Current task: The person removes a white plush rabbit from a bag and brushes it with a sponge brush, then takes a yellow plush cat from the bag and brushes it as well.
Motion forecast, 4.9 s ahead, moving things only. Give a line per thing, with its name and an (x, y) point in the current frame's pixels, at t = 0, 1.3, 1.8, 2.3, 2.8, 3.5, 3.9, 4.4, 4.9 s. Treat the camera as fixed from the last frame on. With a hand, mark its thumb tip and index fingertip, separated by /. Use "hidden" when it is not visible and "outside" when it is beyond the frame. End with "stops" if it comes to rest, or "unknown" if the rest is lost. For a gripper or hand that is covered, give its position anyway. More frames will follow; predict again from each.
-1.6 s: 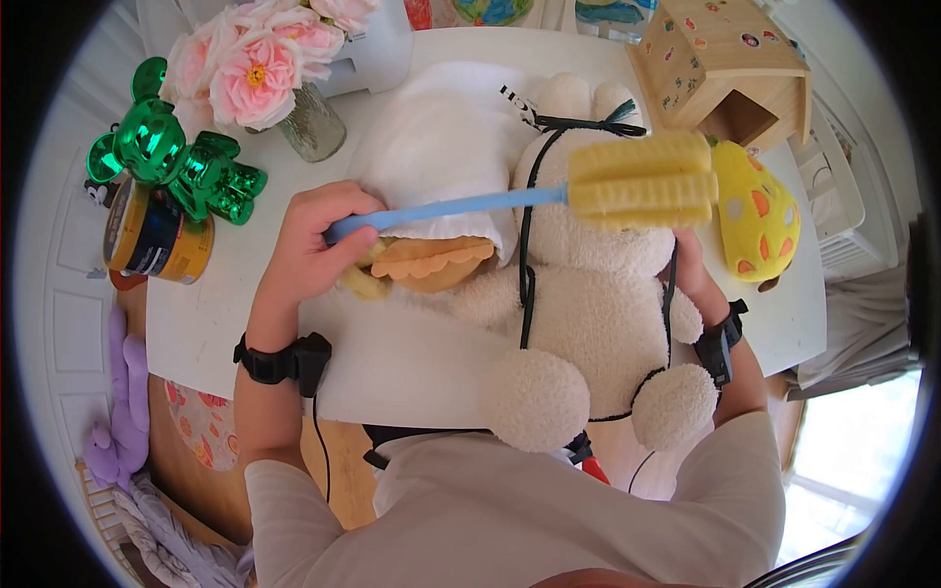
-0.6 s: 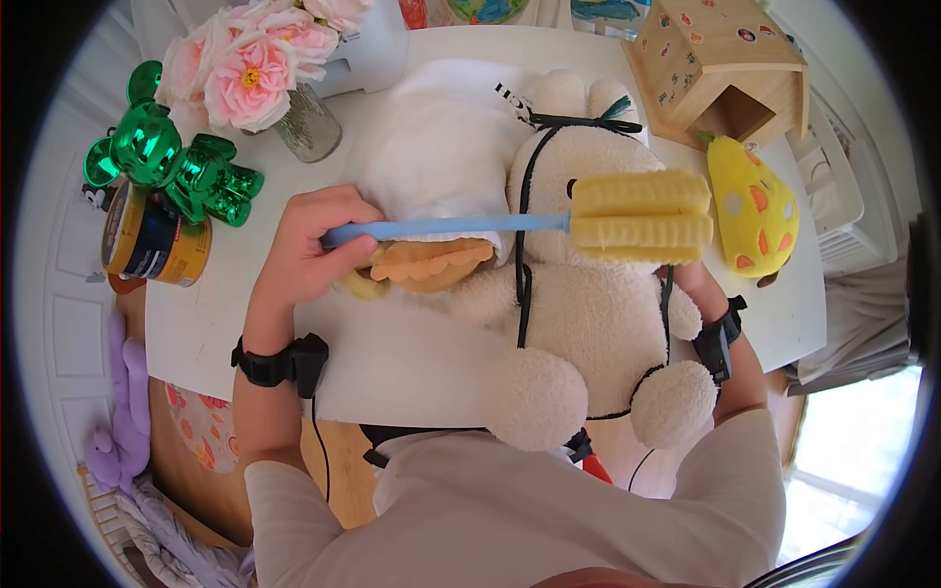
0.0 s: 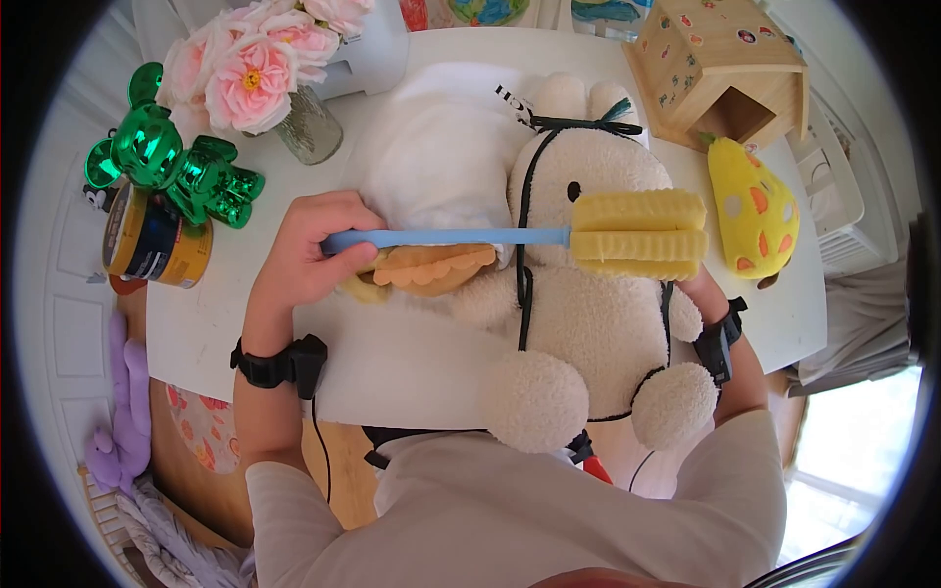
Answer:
yellow sponge brush with blue handle: (553, 237) (548, 219) (545, 212) (540, 193) (539, 207) (545, 211) (538, 168) (544, 184) (542, 176)

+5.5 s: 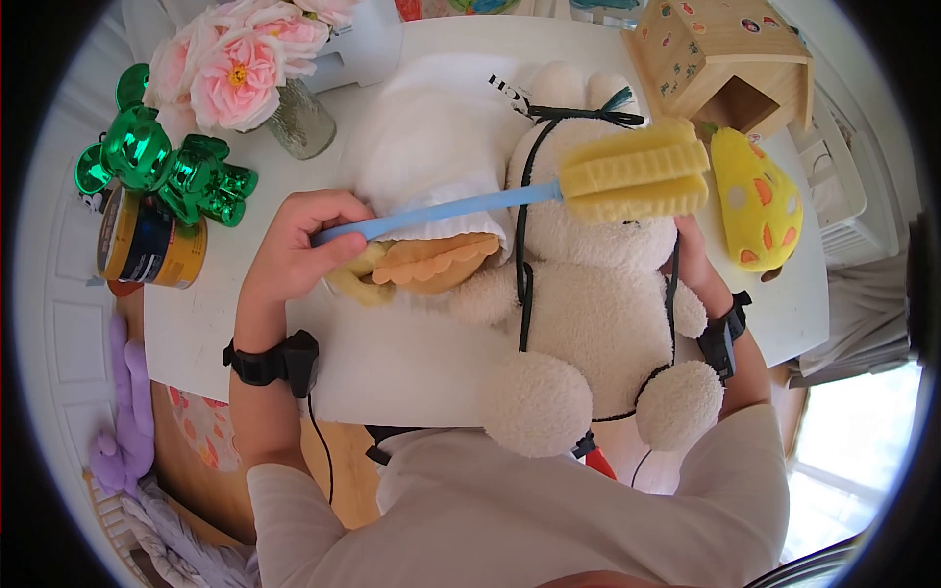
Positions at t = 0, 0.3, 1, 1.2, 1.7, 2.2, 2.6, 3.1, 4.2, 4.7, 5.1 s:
yellow sponge brush with blue handle: (545, 191) (548, 189) (550, 191) (530, 137) (534, 144) (523, 127) (533, 159) (505, 159) (460, 258) (446, 245) (440, 238)
white plush rabbit: (597, 275) (598, 276) (596, 273) (597, 274) (598, 275) (596, 276) (596, 277) (592, 280) (605, 298) stops
left hand: (367, 239)/(366, 235) (366, 239)/(366, 235) (367, 238)/(368, 236) (363, 227)/(368, 230) (365, 231)/(369, 230) (360, 228)/(363, 224) (358, 227)/(362, 222) (348, 221)/(355, 201) (349, 260)/(352, 240) (344, 254)/(350, 235) (344, 248)/(351, 228)
right hand: (667, 200)/(628, 169) (669, 200)/(628, 166) (668, 201)/(626, 172) (670, 198)/(627, 170) (670, 199)/(627, 172) (672, 195)/(628, 173) (671, 200)/(627, 171) (674, 196)/(629, 162) (685, 218)/(642, 161) (671, 226)/(639, 161) (670, 226)/(638, 164)

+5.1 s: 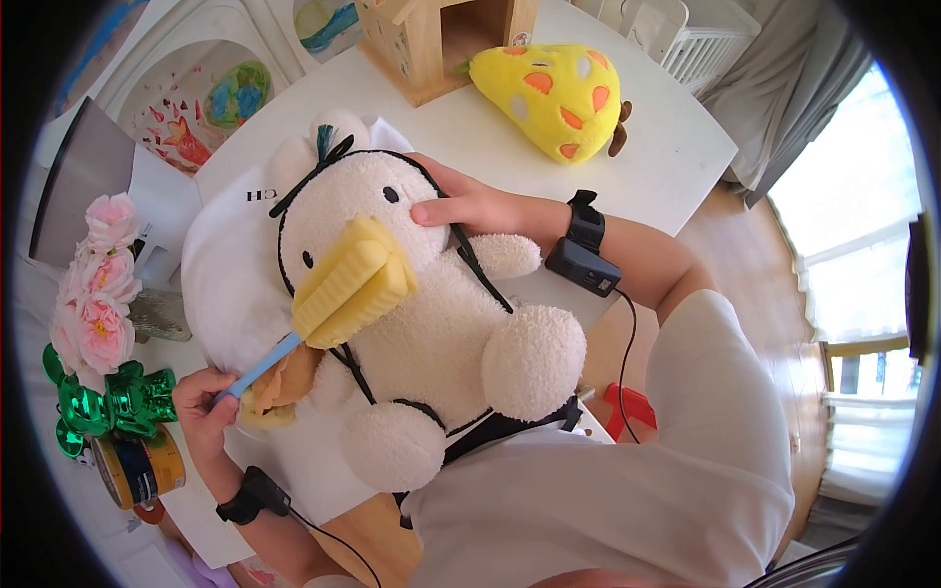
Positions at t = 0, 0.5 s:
yellow sponge brush with blue handle: (290, 343) (325, 321)

